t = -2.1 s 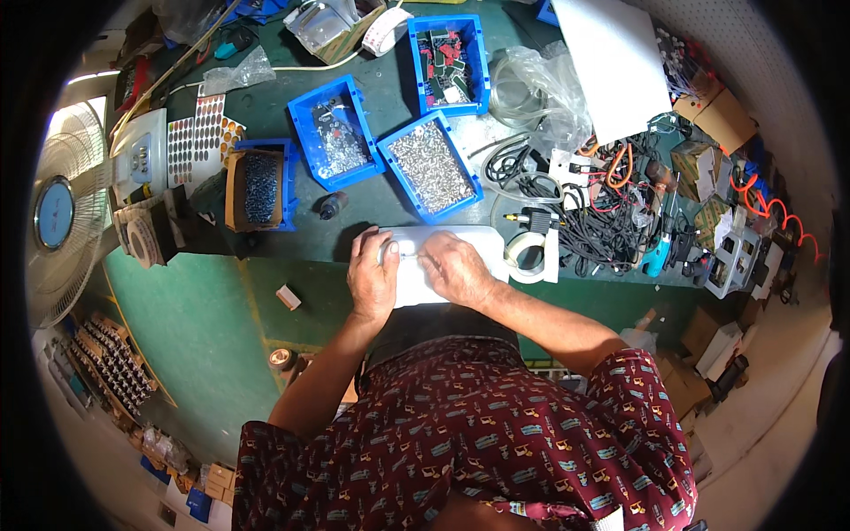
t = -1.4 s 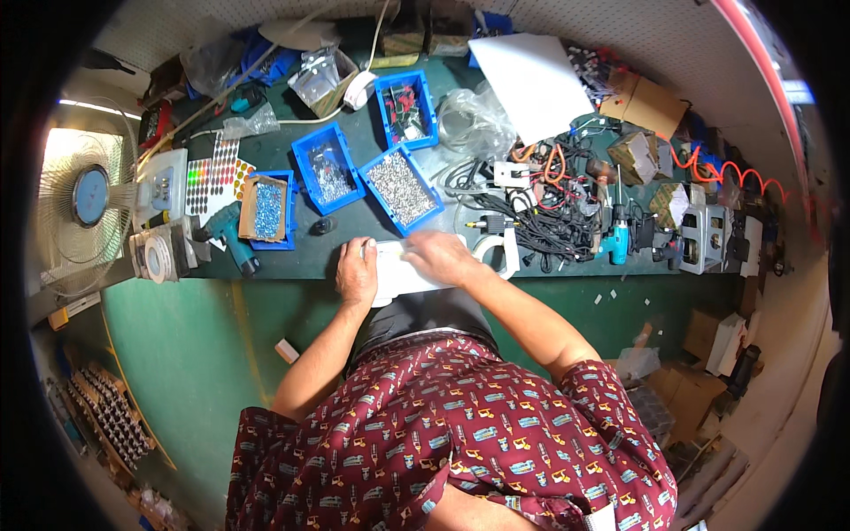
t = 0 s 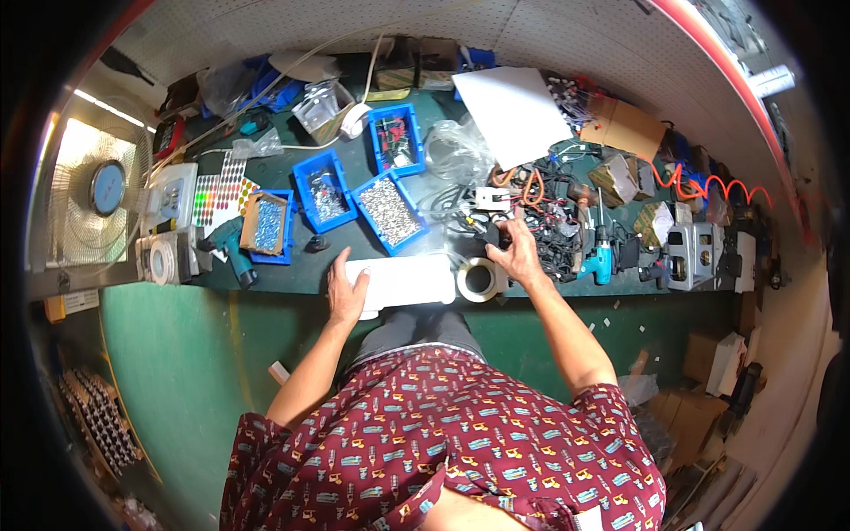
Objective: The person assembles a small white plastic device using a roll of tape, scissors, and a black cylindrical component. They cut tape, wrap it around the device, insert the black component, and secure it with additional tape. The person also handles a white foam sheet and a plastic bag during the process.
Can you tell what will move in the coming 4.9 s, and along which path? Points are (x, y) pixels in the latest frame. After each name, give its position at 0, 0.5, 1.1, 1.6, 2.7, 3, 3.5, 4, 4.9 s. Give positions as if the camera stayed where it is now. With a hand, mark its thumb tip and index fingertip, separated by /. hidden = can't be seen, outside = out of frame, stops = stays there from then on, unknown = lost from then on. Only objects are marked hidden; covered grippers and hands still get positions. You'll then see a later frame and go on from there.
white plastic tank: (401, 283) (400, 282) (402, 283) (404, 284) (390, 286) (388, 285) (368, 279) (347, 276) (390, 284)
black cylindrical component: (495, 236) (425, 258) (429, 260) (430, 262) (413, 265) (407, 269) hidden hidden hidden
orange-handled scissors: (531, 190) (531, 190) (531, 190) (531, 190) (531, 190) (531, 190) (531, 190) (526, 191) (383, 316)
left hand: (364, 273)/(346, 249) (356, 270)/(351, 250) (377, 275)/(377, 261) (376, 274)/(378, 263) (313, 282)/(309, 277) (323, 267)/(324, 260) (460, 260)/(466, 251) (512, 197)/(500, 180) (397, 344)/(395, 334)
right hand: (490, 247)/(499, 227) (425, 274)/(420, 250) (435, 273)/(424, 253) (428, 270)/(424, 257) (408, 269)/(409, 257) (406, 268)/(405, 257) (393, 269)/(392, 255) (388, 273)/(388, 247) (408, 269)/(407, 258)

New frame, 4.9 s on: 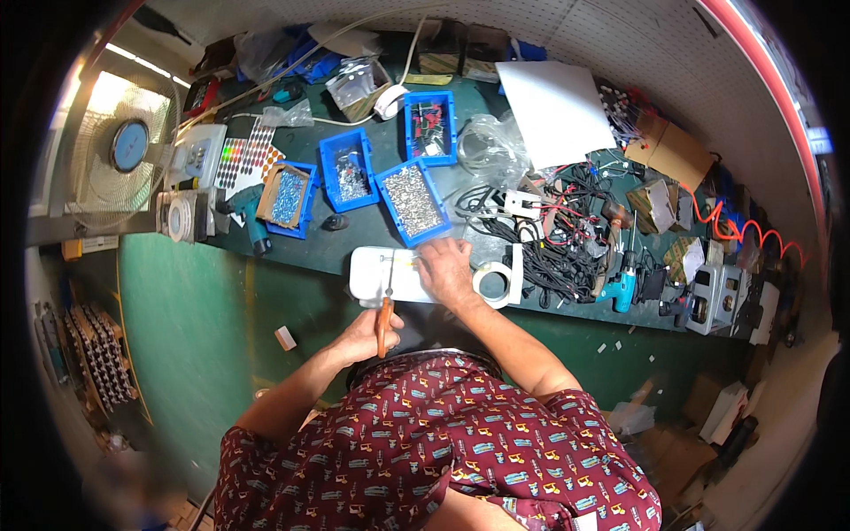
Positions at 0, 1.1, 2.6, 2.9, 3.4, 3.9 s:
white plastic tank: (402, 275) (397, 275) (413, 278) (420, 278) (412, 276) (412, 276)
black cylindrical component: hidden hidden (449, 262) (460, 259) (458, 272) (472, 304)
orange-handled scissors: (386, 309) (410, 300) (345, 249) stops
left hand: (397, 338)/(398, 327) (423, 314)/(425, 314) (371, 265)/(358, 241) (381, 268)/(367, 240) (432, 288)/(425, 276) (398, 319)/(390, 313)
right hand: (421, 264)/(423, 252) (425, 266)/(425, 259) (440, 279)/(443, 254) (455, 272)/(454, 250) (457, 290)/(448, 266) (466, 328)/(458, 315)

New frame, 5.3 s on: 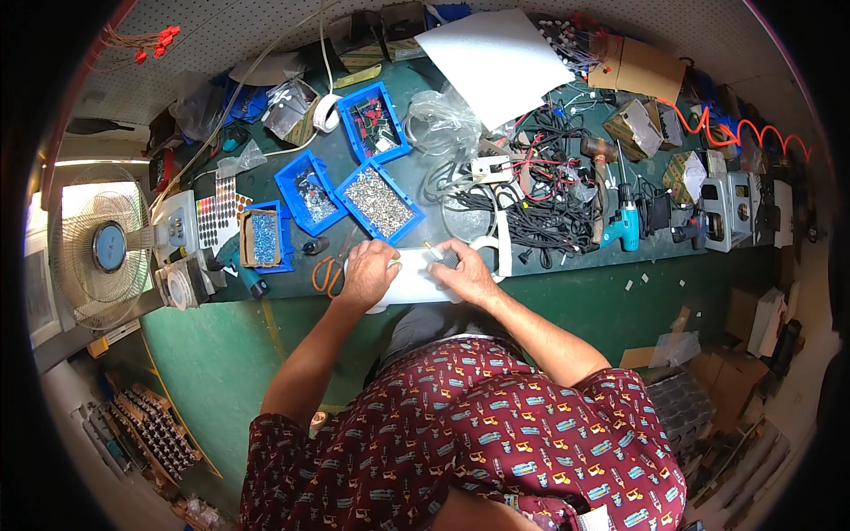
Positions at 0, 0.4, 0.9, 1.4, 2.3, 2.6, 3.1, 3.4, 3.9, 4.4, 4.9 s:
black cylindrical component: (448, 258) (440, 250) (431, 257) (522, 254) (546, 260) (567, 271) (583, 259) (572, 230) (517, 230) (505, 252) (505, 252)
white foam tape strip: (503, 244) (503, 244) (503, 244) (503, 244) (503, 244) (522, 241) (538, 236) (535, 224) (479, 260) (471, 285) (470, 291)
left hand: (396, 267)/(394, 257) (396, 264)/(393, 259) (396, 265)/(393, 260) (395, 260)/(396, 252) (500, 258)/(510, 254) (511, 271)/(518, 269) (533, 245)/(534, 235) (539, 234)/(539, 223) (496, 234)/(501, 216) (498, 255)/(499, 228) (491, 259)/(490, 244)
right hand: (429, 269)/(433, 254) (433, 268)/(433, 241) (428, 272)/(422, 246) (507, 257)/(513, 246) (558, 248)/(539, 245) (585, 268)/(562, 253) (600, 262)/(586, 240) (577, 250)/(577, 214) (513, 263)/(518, 206) (516, 280)/(517, 217) (518, 279)/(517, 233)

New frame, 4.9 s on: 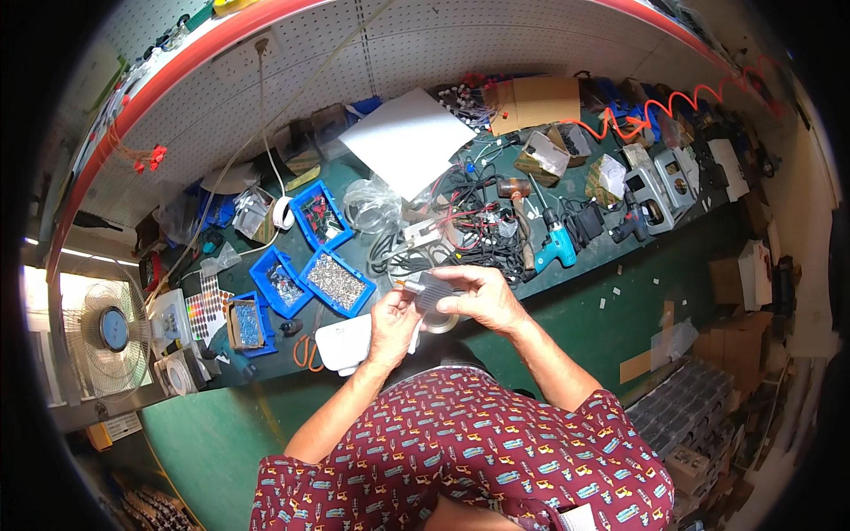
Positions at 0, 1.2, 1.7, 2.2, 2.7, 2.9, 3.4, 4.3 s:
black cylindrical component: (432, 292) (450, 296) (445, 290) (430, 317) (432, 320) (443, 307) (450, 287) (411, 304)
white foam tape strip: (414, 332) (413, 329) (413, 326) (415, 256) (430, 260) (436, 261) (436, 273) (415, 336)
left hand: (423, 301)/(422, 290) (422, 316)/(422, 308) (416, 310)/(416, 304) (412, 271)/(406, 271) (416, 273)/(424, 252) (414, 270)/(435, 238) (423, 295)/(427, 279) (414, 321)/(410, 297)
right hand: (442, 308)/(436, 274) (458, 302)/(450, 277) (461, 297)/(448, 277) (447, 324)/(431, 300) (446, 325)/(433, 299) (464, 308)/(445, 291) (465, 294)/(452, 271) (424, 318)/(414, 282)

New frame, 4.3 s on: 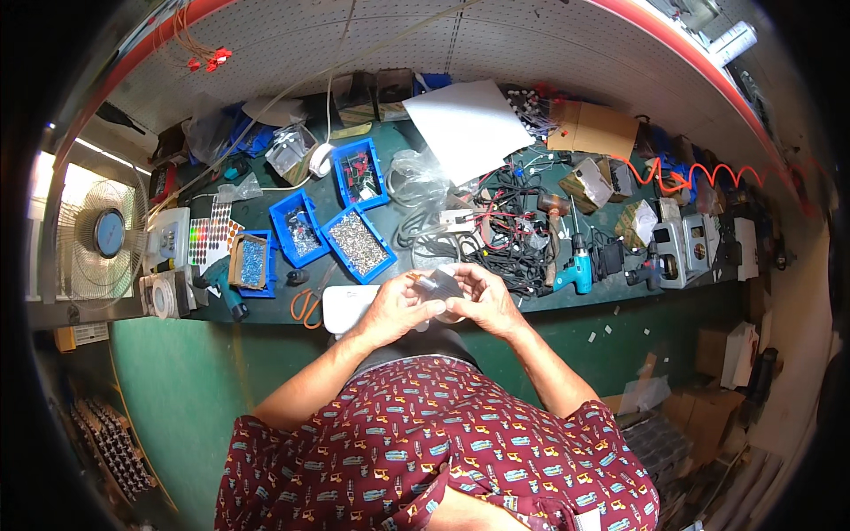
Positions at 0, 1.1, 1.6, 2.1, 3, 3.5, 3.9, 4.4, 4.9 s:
black cylindrical component: (438, 288) (429, 305) (424, 326) (517, 337) (550, 306) (535, 298) (534, 294) (533, 311) (528, 317)
roll of clear tape: (450, 309) (450, 309) (450, 309) (450, 309) (497, 280) (487, 271) (495, 287) (504, 317) (476, 312)
white foam tape strip: (425, 320) (417, 333) (408, 352) (490, 341) (541, 317) (521, 318) (522, 316) (528, 333) (520, 340)
left hand: (439, 306)/(438, 280) (427, 319)/(430, 310) (418, 342)/(422, 326) (460, 358)/(465, 340) (464, 273)/(461, 259) (449, 271)/(448, 256) (466, 289)/(471, 278) (512, 321)/(507, 287) (477, 314)/(476, 314)
right hand: (448, 305)/(445, 267) (433, 319)/(430, 292) (425, 342)/(423, 316) (521, 337)/(513, 326) (562, 307)/(541, 292) (545, 311)/(531, 274) (539, 306)/(526, 277) (542, 320)/(524, 294) (526, 337)/(527, 298)

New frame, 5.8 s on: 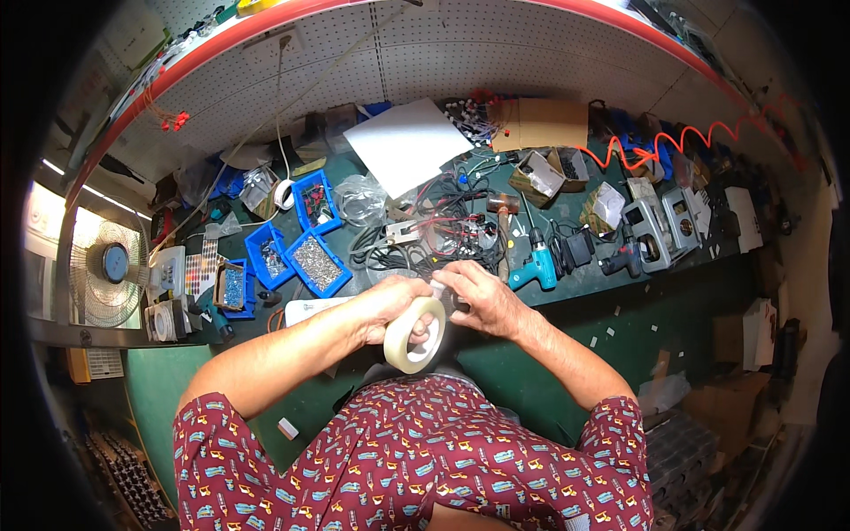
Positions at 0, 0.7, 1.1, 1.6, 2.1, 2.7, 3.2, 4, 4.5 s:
black cylindrical component: (449, 296) (447, 279) (461, 255) (453, 256) (451, 265) (448, 259) (434, 262) (438, 279) (434, 276)
left hand: (431, 286)/(436, 304) (420, 275)/(428, 285) (423, 303)/(428, 288) (425, 310)/(432, 284) (427, 321)/(436, 289) (423, 309)/(439, 308) (420, 306)/(425, 296) (417, 313)/(421, 304) (414, 302)/(418, 301)
right hand: (457, 316)/(439, 274) (436, 293)/(440, 255) (442, 267)/(455, 235) (443, 269)/(457, 238) (440, 287)/(455, 243) (443, 273)/(454, 238) (436, 275)/(440, 246) (429, 300)/(429, 250) (431, 285)/(429, 252)

